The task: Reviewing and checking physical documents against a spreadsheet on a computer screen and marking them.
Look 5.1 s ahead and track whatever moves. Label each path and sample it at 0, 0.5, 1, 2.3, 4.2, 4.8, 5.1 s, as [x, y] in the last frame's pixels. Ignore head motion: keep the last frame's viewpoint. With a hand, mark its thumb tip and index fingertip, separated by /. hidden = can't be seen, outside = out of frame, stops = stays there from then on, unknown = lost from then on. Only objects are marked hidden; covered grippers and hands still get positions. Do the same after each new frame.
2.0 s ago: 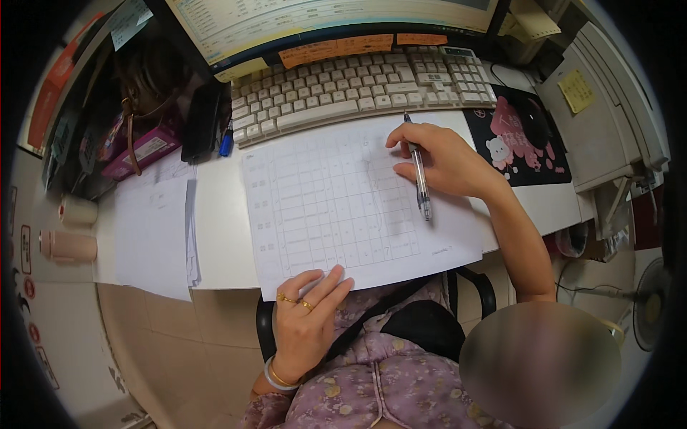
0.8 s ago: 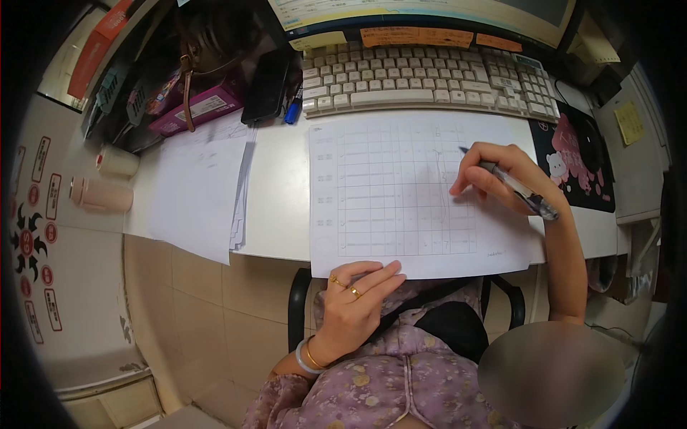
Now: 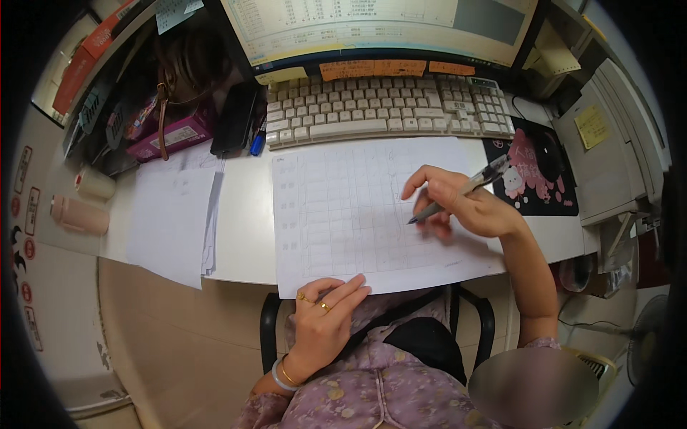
clear pen with black grip: [460, 190] [459, 236] [459, 237] [454, 252] [523, 153] [530, 146] [514, 153]
left hand: [347, 304]/[361, 290] [349, 302]/[362, 288] [348, 302]/[362, 289] [355, 297]/[362, 266] [353, 301]/[358, 272] [349, 302]/[352, 273] [347, 301]/[349, 274]
right hand: [415, 197]/[419, 223] [406, 242]/[422, 247] [404, 250]/[423, 252] [408, 232]/[402, 231] [509, 122]/[506, 119] [521, 127]/[521, 124] [511, 131]/[511, 127]

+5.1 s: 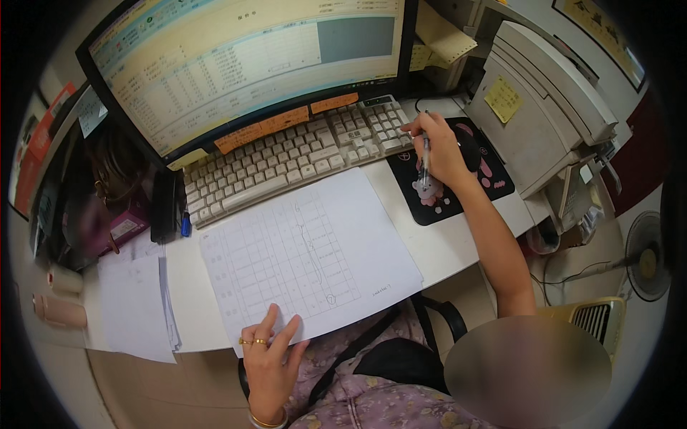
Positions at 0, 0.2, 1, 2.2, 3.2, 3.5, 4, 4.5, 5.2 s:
right hand: [416, 137]/[415, 133] [403, 144]/[401, 139] [411, 142]/[409, 134] [406, 141]/[399, 134] [407, 142]/[401, 130] stops

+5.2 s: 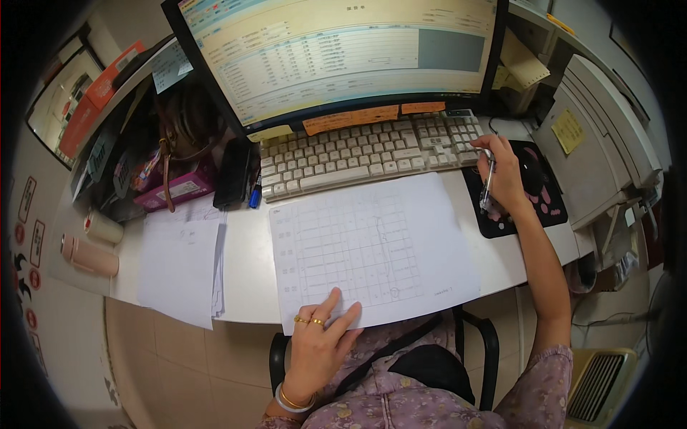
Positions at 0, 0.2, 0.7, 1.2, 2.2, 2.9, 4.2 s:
clear pen with black grip: [488, 177] [486, 178] [481, 181] [470, 189] [474, 205] [466, 215] [467, 216]
left hand: [353, 332]/[356, 309] [351, 333]/[353, 309] [343, 334]/[348, 309] [347, 334]/[350, 310] [350, 331]/[354, 308] [350, 332]/[356, 307] [357, 328]/[344, 294]
right hand: [483, 155]/[476, 143] [480, 156]/[474, 144] [474, 161]/[469, 147] [458, 164]/[453, 154] [450, 186]/[445, 178] [441, 205]/[437, 199] [442, 205]/[438, 201]

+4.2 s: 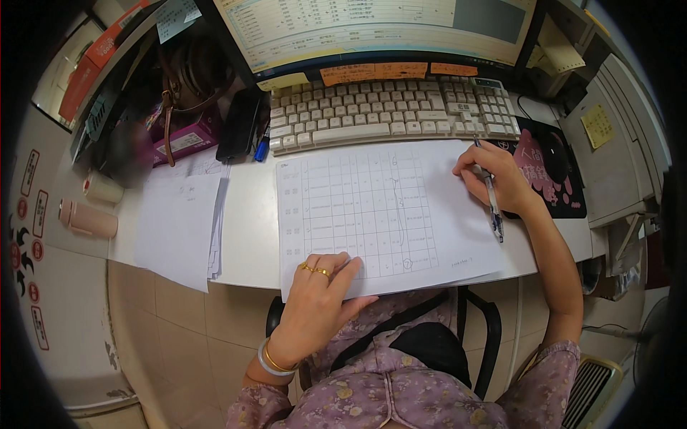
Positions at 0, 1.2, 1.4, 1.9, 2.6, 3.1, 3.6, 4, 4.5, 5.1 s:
left hand: [364, 299]/[353, 261] [376, 279]/[368, 218] [375, 280]/[367, 221] [379, 277]/[372, 224] [378, 271]/[371, 227] [373, 268]/[367, 226] [369, 266]/[363, 224] [372, 264]/[366, 223] [377, 265]/[370, 227] [376, 259]/[368, 223]

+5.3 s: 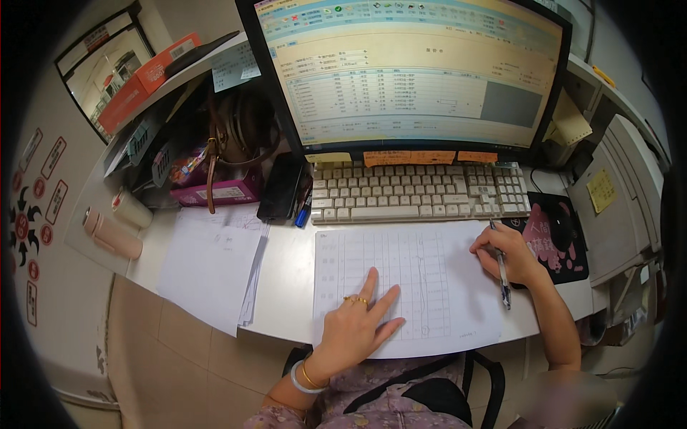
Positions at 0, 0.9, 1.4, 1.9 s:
clear pen with black grip: [502, 267] [537, 232] [523, 219] [515, 239]
left hand: [396, 322]/[392, 292] [393, 323]/[395, 292] [383, 318]/[384, 288] [383, 366]/[393, 330]
right hand: [480, 255]/[476, 249] [524, 206]/[525, 200] [521, 204]/[522, 195] [503, 214]/[507, 209]

